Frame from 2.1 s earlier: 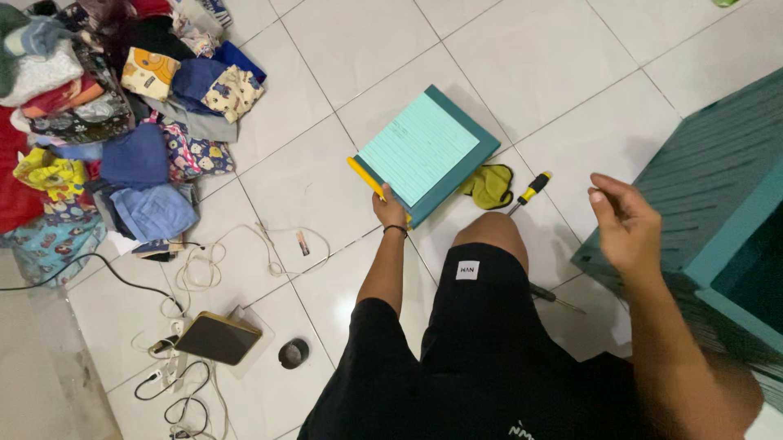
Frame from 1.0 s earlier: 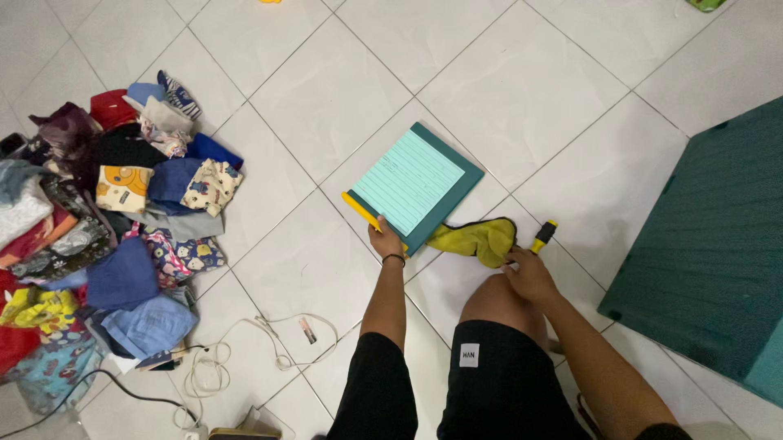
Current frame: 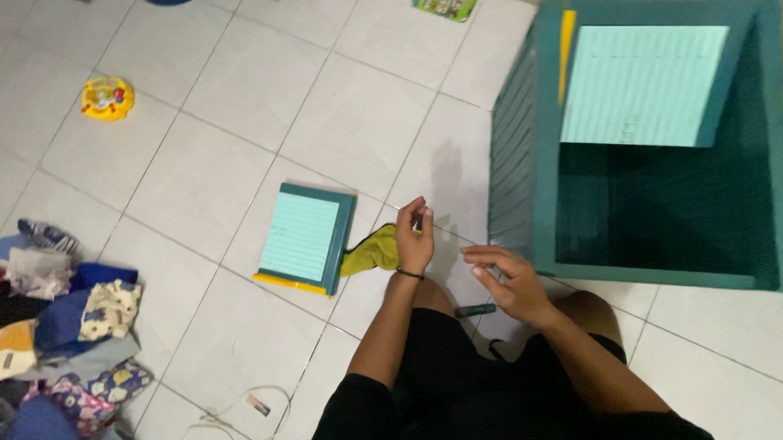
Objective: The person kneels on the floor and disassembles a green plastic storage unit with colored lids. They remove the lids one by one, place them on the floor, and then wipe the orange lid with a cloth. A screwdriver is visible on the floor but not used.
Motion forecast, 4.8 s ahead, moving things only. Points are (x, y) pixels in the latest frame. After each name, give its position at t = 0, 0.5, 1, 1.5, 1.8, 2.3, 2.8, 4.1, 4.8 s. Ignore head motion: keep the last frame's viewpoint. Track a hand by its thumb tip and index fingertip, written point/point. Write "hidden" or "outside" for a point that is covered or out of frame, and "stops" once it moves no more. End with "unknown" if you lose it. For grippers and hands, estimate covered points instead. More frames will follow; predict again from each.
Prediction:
mint door panel with green frame and yellow handle: (645, 83) (645, 83) (625, 87) (634, 84) (639, 84) (667, 73) (666, 71) (667, 81) (631, 96)
left hand: (429, 211)/(422, 199) (570, 128)/(549, 85) (546, 125)/(532, 86) (545, 122)/(528, 84) (541, 125)/(525, 85) (538, 111)/(542, 76) (544, 30)/outside (539, 28)/(536, 16) (536, 31)/(529, 20)
right hand: (475, 271)/(466, 260) (635, 143)/(647, 139) (624, 126)/(614, 133) (645, 124)/(640, 125) (649, 123)/(647, 118) (682, 107)/(691, 92) (677, 111)/(684, 92) (681, 120)/(680, 102) (638, 136)/(626, 134)

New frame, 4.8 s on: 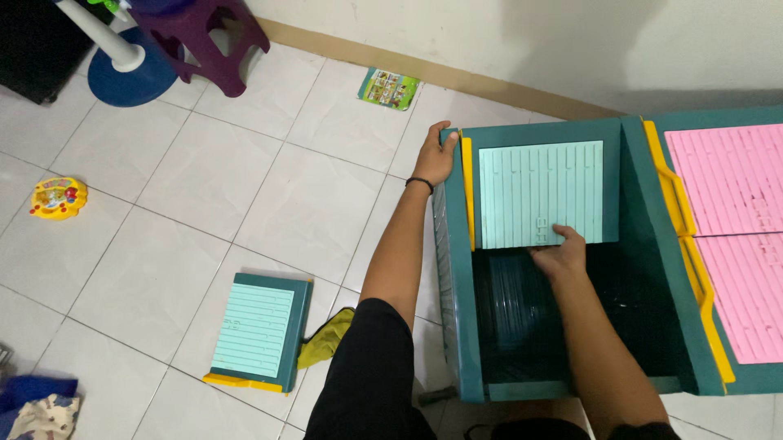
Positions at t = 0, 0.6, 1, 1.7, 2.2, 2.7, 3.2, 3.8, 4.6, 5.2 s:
mint door panel with green frame and yellow handle: (541, 192) (540, 195) (539, 201) (532, 197) (500, 157) (403, 217) (298, 300) (273, 306) (263, 312) (271, 304)
left hand: (453, 137)/(446, 126) (470, 162)/(450, 126) (464, 168)/(450, 134) (487, 206)/(465, 166) (431, 188)/(424, 170) (342, 320)/(316, 282) (281, 389)/(281, 391) (267, 359)/(251, 371) (278, 352)/(247, 377) outside
right hand: (555, 224)/(547, 218) (467, 123)/(465, 120) (471, 122)/(479, 133) (487, 109)/(488, 125) (555, 111)/(570, 85) (490, 259)/(494, 217) (343, 301)/(347, 269) (351, 329)/(354, 315) (349, 341)/(346, 323) (574, 325)/(572, 319)

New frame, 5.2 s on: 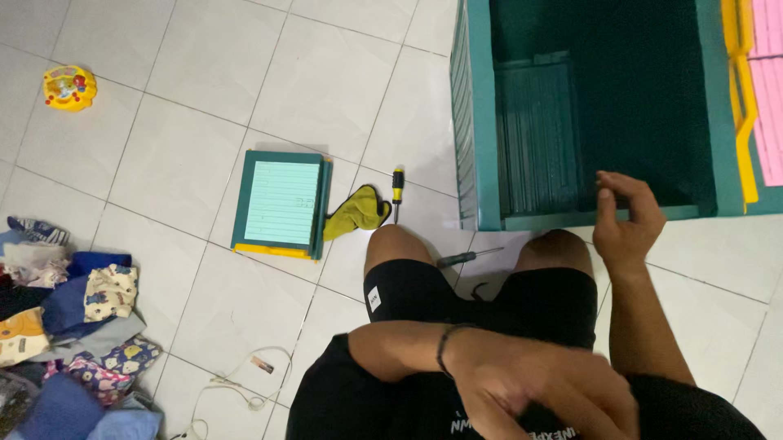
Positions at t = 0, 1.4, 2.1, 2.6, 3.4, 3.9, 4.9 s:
pink door panel with green frame and yellow handle: (762, 125) (762, 125) (762, 125) (762, 125) (705, 88) (711, 78) outside
green plastic storage cabinet: (630, 116) (659, 98) (699, 96) (657, 96) stops
left hand: (518, 439)/(612, 435) (486, 174)/(470, 160) (653, 172)/(606, 135) (590, 150)/(568, 136) (577, 112)/(546, 94) (571, 107)/(544, 95) (614, 136)/(596, 88)
right hand: (604, 188)/(603, 181) (543, 165)/(548, 149) (661, 170)/(672, 153) (607, 167)/(623, 143) (582, 78)/(599, 90) (594, 75)/(609, 85) outside

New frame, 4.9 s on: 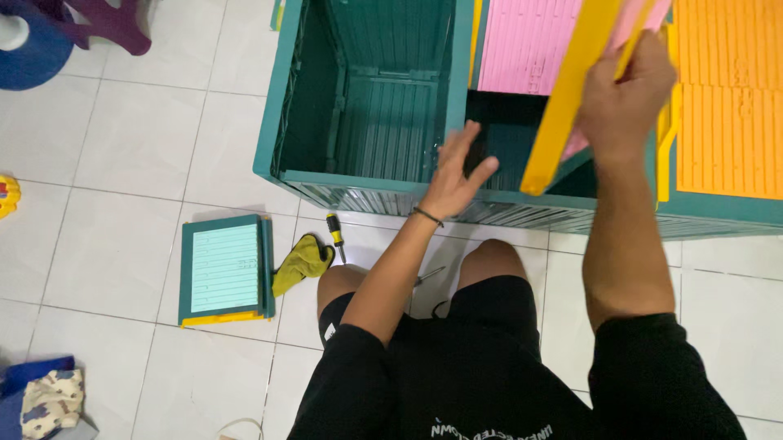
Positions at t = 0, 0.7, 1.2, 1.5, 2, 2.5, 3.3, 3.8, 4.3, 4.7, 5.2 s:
pink door panel with green frame and yellow handle: (599, 79) (414, 137) (232, 238) (169, 291) (192, 275) (200, 274) (205, 264) stops
pink door panel with green frame and yellow handle: (526, 43) (526, 43) (526, 43) (526, 43) (526, 43) (526, 43) (526, 43) (545, 26) (546, 27) (550, 19) (544, 33)
left hand: (497, 164)/(473, 123) (377, 242)/(376, 206) (267, 338)/(250, 314) (229, 339)/(215, 336) (238, 308)/(222, 315) (242, 308)/(234, 327) (396, 176)/(373, 153) (478, 78)/(456, 36) (464, 74)/(441, 32) (463, 77)/(441, 30) (478, 81)/(446, 25)
right hand: (615, 52)/(621, 75) (544, 155)/(568, 121) (347, 209)/(338, 183) (314, 268)/(305, 253) (347, 267)/(342, 256) (352, 266)/(349, 254) (481, 155)/(477, 142) (561, 71)/(555, 95) (560, 69)/(549, 74) (569, 60)/(561, 63) (548, 86)/(531, 88)

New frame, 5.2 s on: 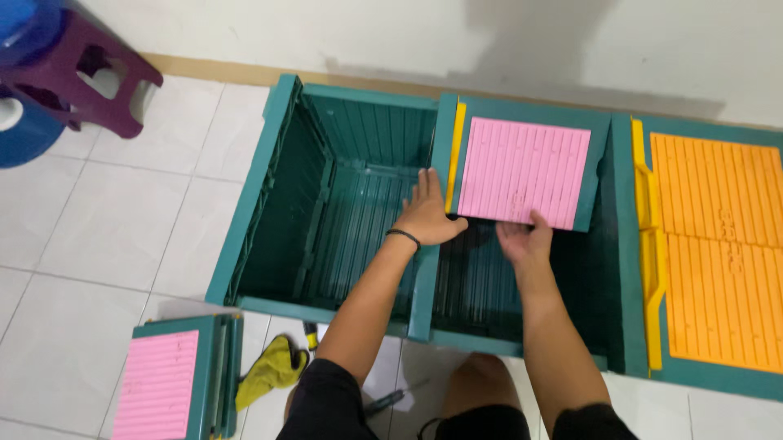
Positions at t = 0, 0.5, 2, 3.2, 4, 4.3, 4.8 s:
pink door panel with green frame and yellow handle: (526, 170) (526, 168) (517, 160) (408, 224) (200, 368) stops
left hand: (459, 214)/(428, 159) (460, 115)/(448, 84) (448, 114)/(441, 87) (344, 331)/(309, 286) (189, 430)/outside (191, 430)/(179, 436) (194, 418)/outside
right hand: (534, 207)/(518, 202) (471, 96)/(472, 86) (461, 78)/(467, 91) (508, 227)/(491, 217) (348, 345)/(340, 338) (346, 335)/(340, 327) (361, 340)/(355, 333)

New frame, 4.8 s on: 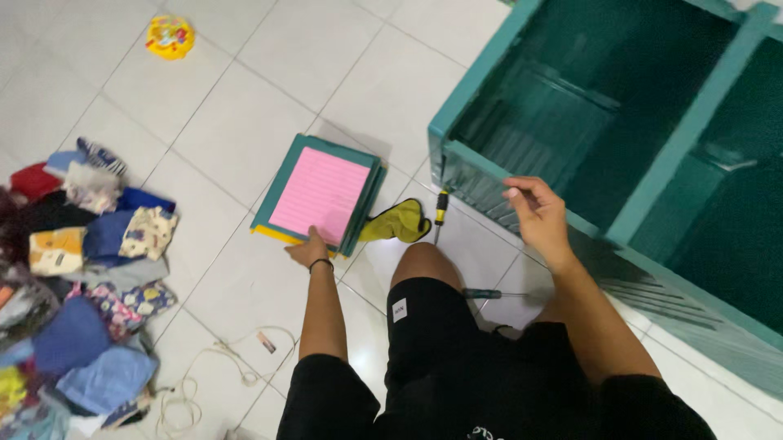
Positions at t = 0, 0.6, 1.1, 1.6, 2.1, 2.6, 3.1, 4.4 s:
green plastic storage cabinet: (655, 165) (655, 165) (724, 167) (696, 137) (716, 125) stops
left hand: (313, 224)/(289, 244) (494, 170)/(443, 137) (465, 146)/(436, 116) (644, 166)/(640, 120) (774, 223)/(763, 188) (767, 216)/(744, 186) (767, 213)/(742, 184) (759, 225)/outside
right hand: (512, 190)/(506, 183) (765, 269)/(774, 262) (697, 247)/(691, 266) (655, 200)/(651, 211) outside outside outside outside

